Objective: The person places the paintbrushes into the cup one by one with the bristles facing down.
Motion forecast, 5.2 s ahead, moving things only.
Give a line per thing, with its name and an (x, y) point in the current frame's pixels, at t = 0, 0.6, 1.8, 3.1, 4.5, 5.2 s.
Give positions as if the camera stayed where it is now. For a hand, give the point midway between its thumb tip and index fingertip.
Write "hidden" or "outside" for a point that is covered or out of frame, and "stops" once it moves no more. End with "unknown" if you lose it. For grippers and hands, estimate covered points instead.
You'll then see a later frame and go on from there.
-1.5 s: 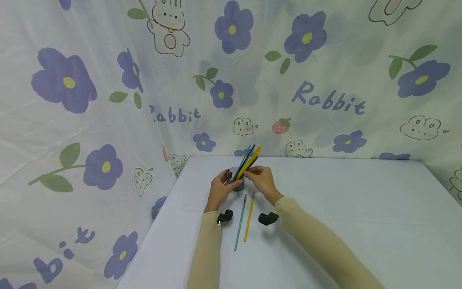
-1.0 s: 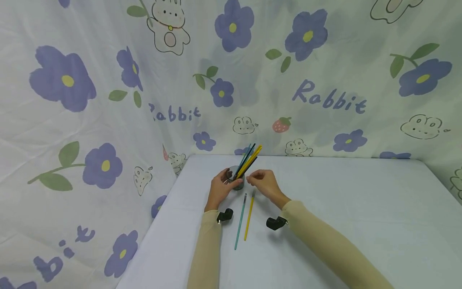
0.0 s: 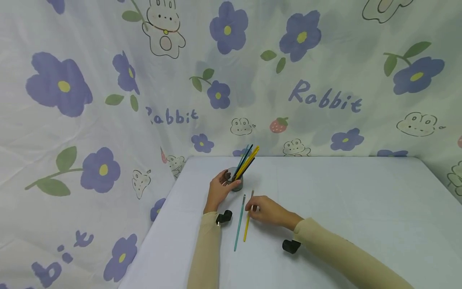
yellow paintbrush: (248, 217) (248, 216) (251, 222) (242, 215) (253, 171) (256, 162)
right hand: (240, 214) (241, 221) (241, 228) (238, 216) (245, 170) (251, 161)

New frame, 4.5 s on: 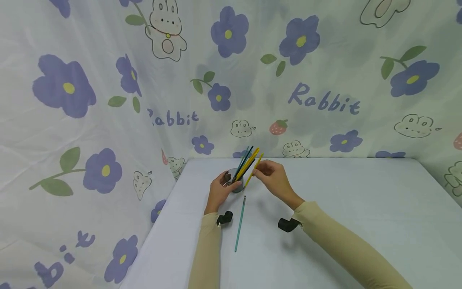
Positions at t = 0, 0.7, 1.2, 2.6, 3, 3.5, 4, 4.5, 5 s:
yellow paintbrush: (253, 172) (257, 163) (254, 163) (245, 173) stops
right hand: (245, 171) (252, 162) (248, 162) (238, 174) (238, 185) (234, 213) (234, 229) (236, 233) (235, 238)

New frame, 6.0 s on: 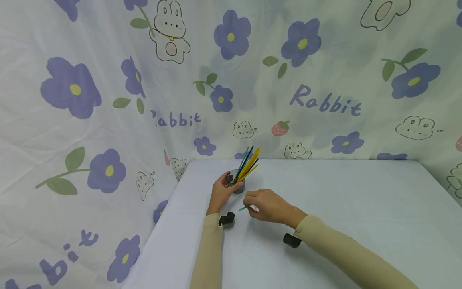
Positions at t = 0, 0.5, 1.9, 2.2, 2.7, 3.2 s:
teal paintbrush: (251, 205) (254, 188) (254, 165) (252, 168) (249, 170) (249, 172)
right hand: (240, 212) (246, 192) (246, 167) (245, 169) (242, 171) (241, 174)

